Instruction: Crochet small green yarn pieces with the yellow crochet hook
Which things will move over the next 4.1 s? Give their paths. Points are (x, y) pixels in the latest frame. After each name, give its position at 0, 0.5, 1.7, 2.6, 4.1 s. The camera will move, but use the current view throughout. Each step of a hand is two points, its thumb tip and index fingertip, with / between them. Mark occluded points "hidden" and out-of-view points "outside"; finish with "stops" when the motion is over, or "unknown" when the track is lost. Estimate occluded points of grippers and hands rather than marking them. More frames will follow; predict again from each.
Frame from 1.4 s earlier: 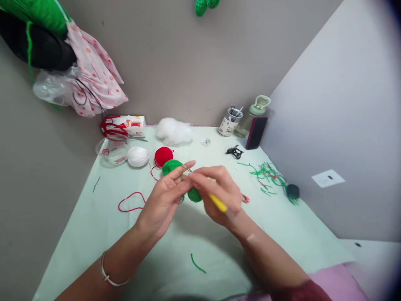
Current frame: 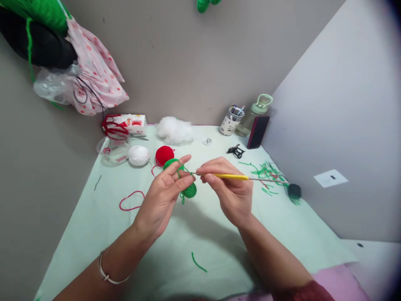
yellow crochet hook: (232, 176) (228, 177) (215, 206) (240, 180) (157, 240)
small green crocheted piece: (189, 190) (193, 194) (184, 191) (188, 190) (152, 195)
orange thread snips: (246, 199) (246, 199) (246, 199) hidden (217, 188)
left hand: (195, 172)/(191, 156) (198, 176)/(197, 160) (195, 173)/(192, 158) (192, 170)/(194, 161) (166, 175)/(159, 169)
right hand: (205, 174)/(196, 173) (202, 176)/(193, 177) (197, 183)/(184, 181) (211, 174)/(200, 173) (220, 184)/(208, 190)

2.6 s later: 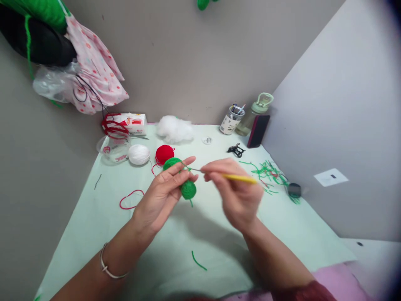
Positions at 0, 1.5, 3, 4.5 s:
yellow crochet hook: (240, 178) (157, 238) (186, 209) (211, 192)
small green crocheted piece: (188, 189) (153, 193) (177, 191) (180, 204)
orange thread snips: hidden (217, 186) (194, 202) (196, 221)
left hand: (192, 169)/(194, 160) (166, 173)/(160, 167) (181, 171)/(178, 167) (192, 203)/(191, 210)
right hand: (211, 173)/(200, 171) (221, 183)/(209, 189) (189, 211)/(198, 209) (197, 197)/(199, 204)

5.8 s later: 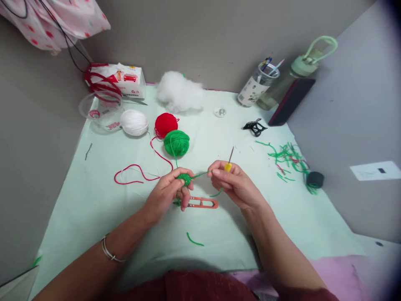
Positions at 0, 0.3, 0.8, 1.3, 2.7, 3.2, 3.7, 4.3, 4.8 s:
yellow crochet hook: (227, 167) (224, 174) (231, 167) (258, 152) (286, 158) (301, 166) (253, 170) (286, 164) (245, 190)
small green crocheted piece: (184, 180) (185, 175) (185, 176) (243, 133) (238, 133) stops
green yarn ball: (177, 144) (177, 144) (177, 144) (177, 144) (177, 144) (183, 145) (190, 152) (198, 164) (198, 164)
coil of green yarn: hidden hidden hidden hidden hidden hidden hidden (187, 113) (209, 156)
left hand: (188, 180)/(193, 177) (190, 180)/(194, 176) (193, 178)/(196, 173) (199, 182)/(202, 184) (212, 221)/(205, 230) (175, 154)/(174, 144) (186, 152)/(186, 153) (196, 108)/(194, 90) (203, 224)/(205, 224)
right hand: (210, 170)/(208, 177) (207, 177)/(206, 185) (213, 170)/(205, 176) (248, 145)/(240, 142) (277, 143)/(268, 157) (324, 148)/(298, 173) (232, 169)/(235, 182) (256, 154)/(249, 159) (221, 194)/(217, 199)

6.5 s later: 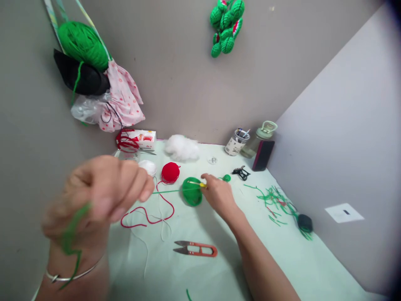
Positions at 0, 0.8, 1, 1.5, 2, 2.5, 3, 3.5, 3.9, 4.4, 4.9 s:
yellow crochet hook: (203, 185) (255, 192) (257, 192) (253, 178) (236, 185) (214, 187) (228, 192) (240, 186) (242, 188) (247, 193) (248, 193)
green yarn ball: (192, 191) (220, 165) stops
right hand: (203, 188)/(199, 182) (228, 191)/(222, 182) (222, 192)/(212, 184) (228, 173)/(222, 173) (214, 187)/(207, 189) (196, 197)/(193, 198) (209, 200)/(203, 206) (220, 184)/(216, 192) (218, 182)/(214, 188) (216, 185)/(211, 187) (215, 185)/(214, 186)

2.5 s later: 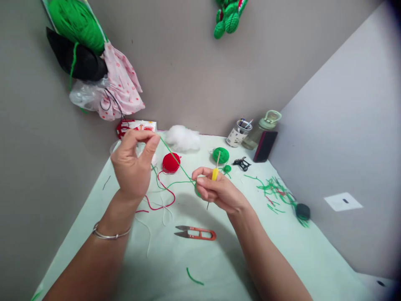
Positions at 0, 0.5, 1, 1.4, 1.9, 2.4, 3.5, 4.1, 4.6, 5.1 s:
yellow crochet hook: (215, 174) (228, 177) (241, 171) (242, 172) (247, 178) (248, 178) (245, 176) (268, 171) (241, 204) (263, 177)
left hand: (160, 138)/(160, 142) (194, 166)/(194, 164) (217, 178)/(215, 182) (218, 177)/(214, 178) (209, 172)/(206, 178) (210, 173)/(206, 178) (211, 174)/(211, 177) (205, 164)/(202, 169) (206, 164)/(201, 170) (210, 166)/(204, 174)
right hand: (196, 183)/(194, 184) (209, 185)/(203, 191) (221, 170)/(216, 178) (219, 167)/(214, 173) (217, 171)/(211, 172) (215, 170)/(214, 172) (213, 169)/(215, 173) (275, 154)/(234, 173) (214, 181)/(208, 176) (232, 168)/(225, 175)

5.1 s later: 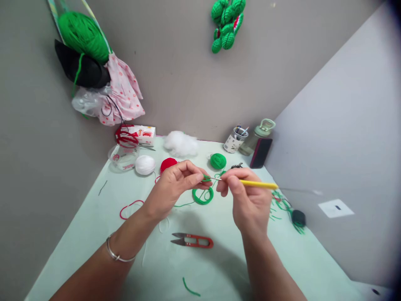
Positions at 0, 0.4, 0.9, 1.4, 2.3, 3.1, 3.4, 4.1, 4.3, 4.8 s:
yellow crochet hook: (257, 184) (245, 175) (240, 176) (247, 180) (250, 178) (235, 216) (262, 179) (249, 182) (252, 172) (252, 198)
left hand: (207, 173)/(201, 180) (212, 178)/(206, 183) (180, 149)/(204, 165) (210, 175)/(217, 164) (222, 188)/(209, 155) (216, 179)/(211, 161) (209, 173)/(209, 161) (219, 183)/(216, 164) (213, 178)/(215, 165) (213, 176)/(214, 167)
right hand: (227, 175)/(222, 182) (223, 171)/(218, 172) (222, 174)/(216, 175) (223, 175)/(219, 174) (228, 173)/(222, 173) (217, 185)/(208, 181) (239, 173)/(232, 173) (224, 174)/(218, 174) (234, 171)/(225, 175) (223, 182)/(213, 177)

